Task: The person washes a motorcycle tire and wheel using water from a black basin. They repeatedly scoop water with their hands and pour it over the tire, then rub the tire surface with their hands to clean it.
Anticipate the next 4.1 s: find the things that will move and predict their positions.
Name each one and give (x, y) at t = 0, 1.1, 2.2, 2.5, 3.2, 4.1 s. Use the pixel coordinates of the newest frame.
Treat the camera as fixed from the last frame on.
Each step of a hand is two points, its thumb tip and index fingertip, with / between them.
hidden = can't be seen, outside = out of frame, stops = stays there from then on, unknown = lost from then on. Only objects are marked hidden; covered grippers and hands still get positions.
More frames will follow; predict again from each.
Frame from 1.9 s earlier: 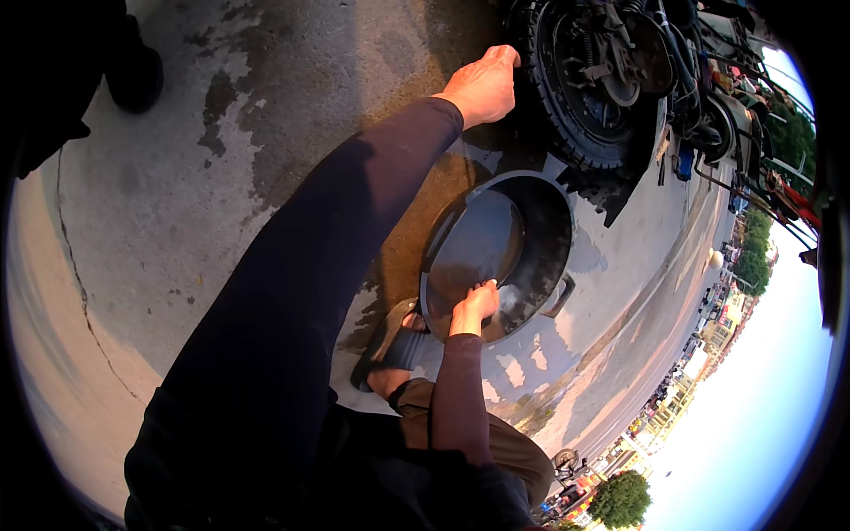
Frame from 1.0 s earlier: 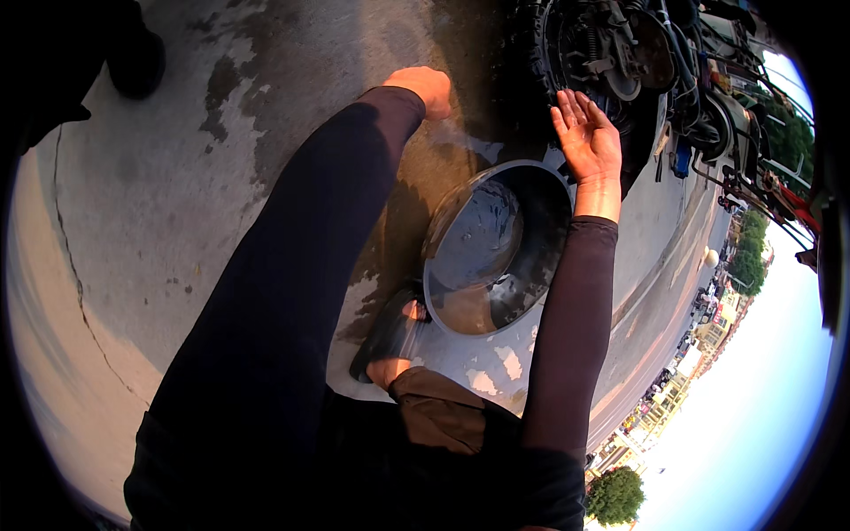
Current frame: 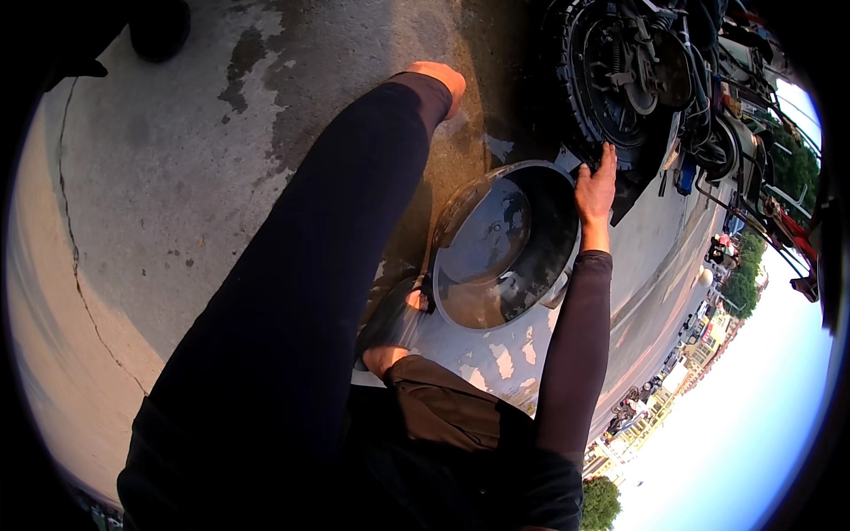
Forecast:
right hand: (585, 164)/(607, 141) (572, 141)/(584, 110) (612, 101)/(595, 82) (613, 104)/(590, 97) (610, 169)/(619, 145) (577, 133)/(582, 100)

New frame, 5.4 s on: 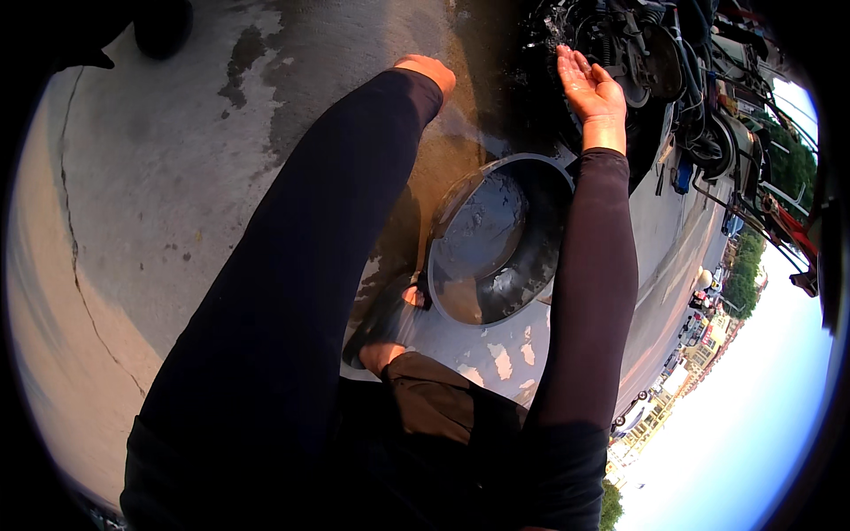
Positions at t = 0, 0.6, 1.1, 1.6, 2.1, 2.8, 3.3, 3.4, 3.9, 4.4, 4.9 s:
left hand: (417, 90)/(421, 86) (416, 87)/(419, 82) (417, 86)/(420, 79) (418, 90)/(421, 86) (410, 90)/(412, 88) (419, 96)/(421, 94) (405, 91)/(406, 89) (406, 91)/(407, 88) (416, 95)/(417, 92) (434, 120)/(433, 116) (448, 115)/(453, 98)
right hand: (592, 64)/(572, 49) (593, 94)/(576, 87) (601, 116)/(586, 108) (601, 127)/(599, 115) (564, 145)/(592, 130) (520, 251)/(511, 248) (573, 144)/(567, 133) (592, 109)/(578, 91) (552, 205)/(546, 202) (467, 247)/(483, 249) (454, 250)/(476, 250)

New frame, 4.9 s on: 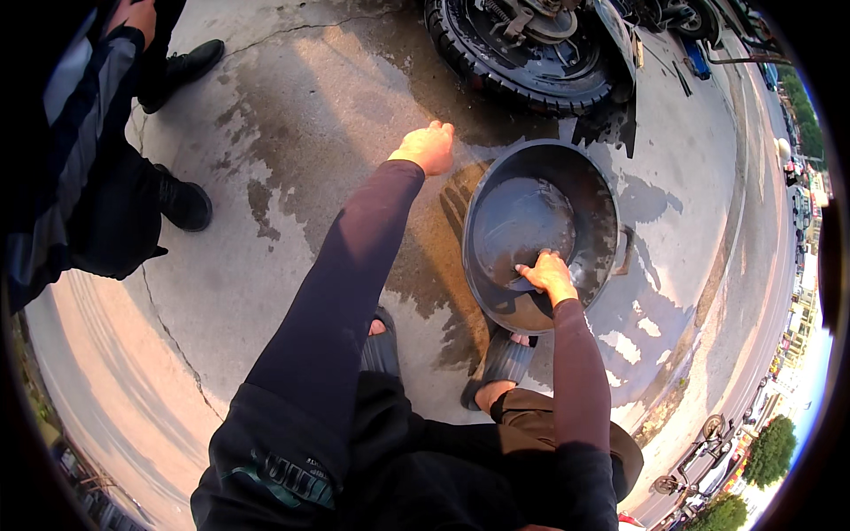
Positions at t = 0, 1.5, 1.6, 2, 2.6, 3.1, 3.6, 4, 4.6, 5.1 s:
black motorcycle rear wheel with tire: (523, 29) (522, 37) (522, 37) (520, 35) (525, 35) (525, 35) (528, 44) (537, 40) (527, 46) (509, 37)
left hand: (444, 155)/(441, 138) (453, 278)/(456, 263) (451, 275)/(457, 259) (455, 279)/(463, 246) (478, 274)/(460, 233) stops
right hand: (522, 266)/(546, 255) (535, 125)/(516, 91) (517, 119)/(502, 86) (520, 124)/(513, 92) (532, 238)/(523, 241) (545, 58)/(524, 59) (548, 111)/(541, 76) (599, 112)/(583, 78) (563, 120)/(547, 81) (572, 170)/(577, 165)

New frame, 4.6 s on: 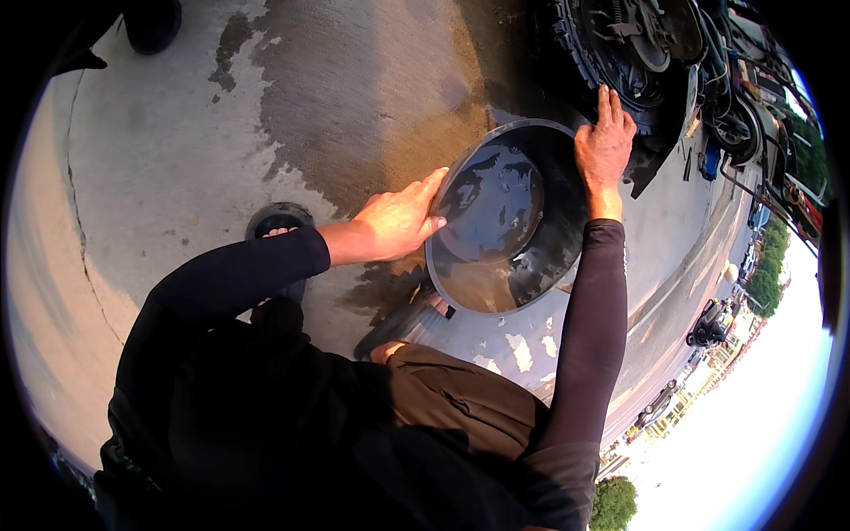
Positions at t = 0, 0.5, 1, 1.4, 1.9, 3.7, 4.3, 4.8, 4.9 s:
black motorcycle rear wheel with tire: (624, 50) (618, 32) (618, 32) (618, 32) (618, 32) (618, 32) (628, 55) stops
right hand: (596, 127)/(606, 87) (570, 172)/(574, 171) (548, 172)/(544, 174) (609, 39)/(592, 20) (613, 33)/(592, 23) (616, 55)/(599, 51) (636, 134)/(637, 117) (605, 132)/(603, 100) (598, 119)/(592, 85)

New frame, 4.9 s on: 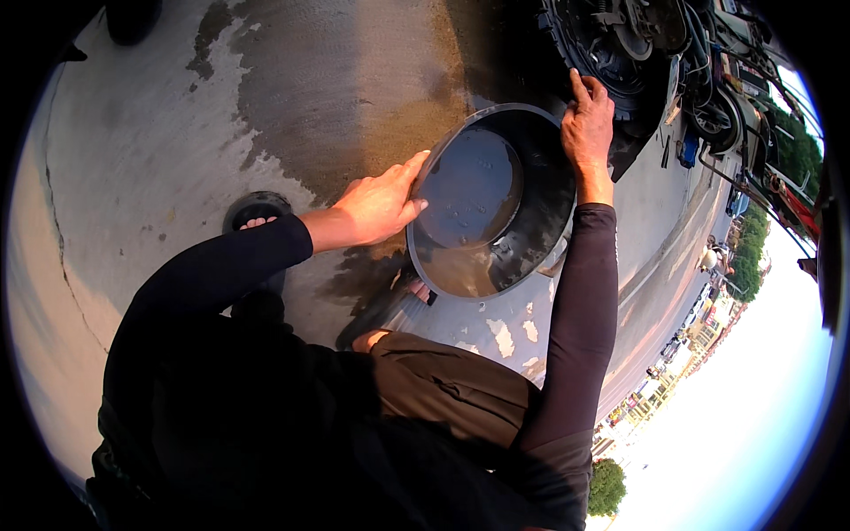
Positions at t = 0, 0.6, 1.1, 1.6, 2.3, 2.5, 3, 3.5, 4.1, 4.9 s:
black motorcycle rear wheel with tire: (611, 40) (607, 23) (607, 23) (607, 23) (607, 23) (607, 23) (607, 23) (607, 23) (607, 23) (623, 69)
left hand: (418, 202)/(419, 152) (418, 205)/(419, 154) (419, 205)/(419, 154) (422, 208)/(422, 157) (420, 207)/(421, 155) (420, 206)/(421, 155) (419, 204)/(420, 153) (414, 203)/(417, 152) (449, 89)/(459, 65) (554, 64)/(572, 34)
right hand: (578, 102)/(572, 69) (553, 139)/(554, 134) (512, 171)/(508, 167) (597, 23)/(574, 5) (602, 37)/(576, 23) (604, 44)/(578, 32) (610, 66)/(587, 56) (623, 107)/(613, 95) (615, 134)/(623, 124) (564, 105)/(595, 97)

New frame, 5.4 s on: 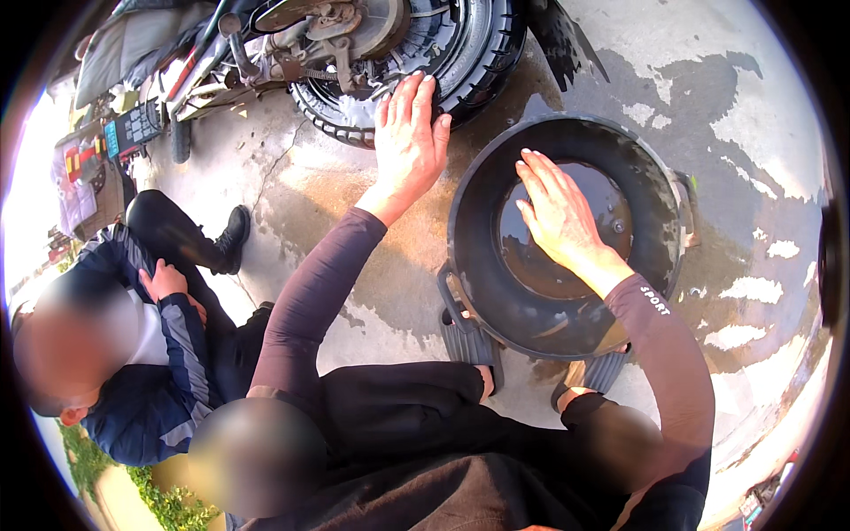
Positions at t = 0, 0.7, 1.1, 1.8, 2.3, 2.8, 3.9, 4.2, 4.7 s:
black motorcycle rear wheel with tire: (405, 53) (410, 52) (396, 49) (395, 48) (417, 42) (419, 52) (396, 38) stops
left hand: (443, 116)/(428, 78) (439, 113)/(420, 74) (456, 105)/(425, 51) (445, 114)/(412, 58) (465, 71)/(456, 26) (442, 45)/(478, 27) (427, 118)/(427, 59) (453, 79)/(447, 26) (449, 84)/(450, 31)
right hand: (523, 206)/(519, 170) (607, 222)/(604, 219) (561, 161)/(538, 147) (595, 209)/(580, 200) (575, 177)/(579, 167) (607, 280)/(600, 272) (583, 234)/(591, 236) (599, 254)/(595, 250) (415, 92)/(459, 67)

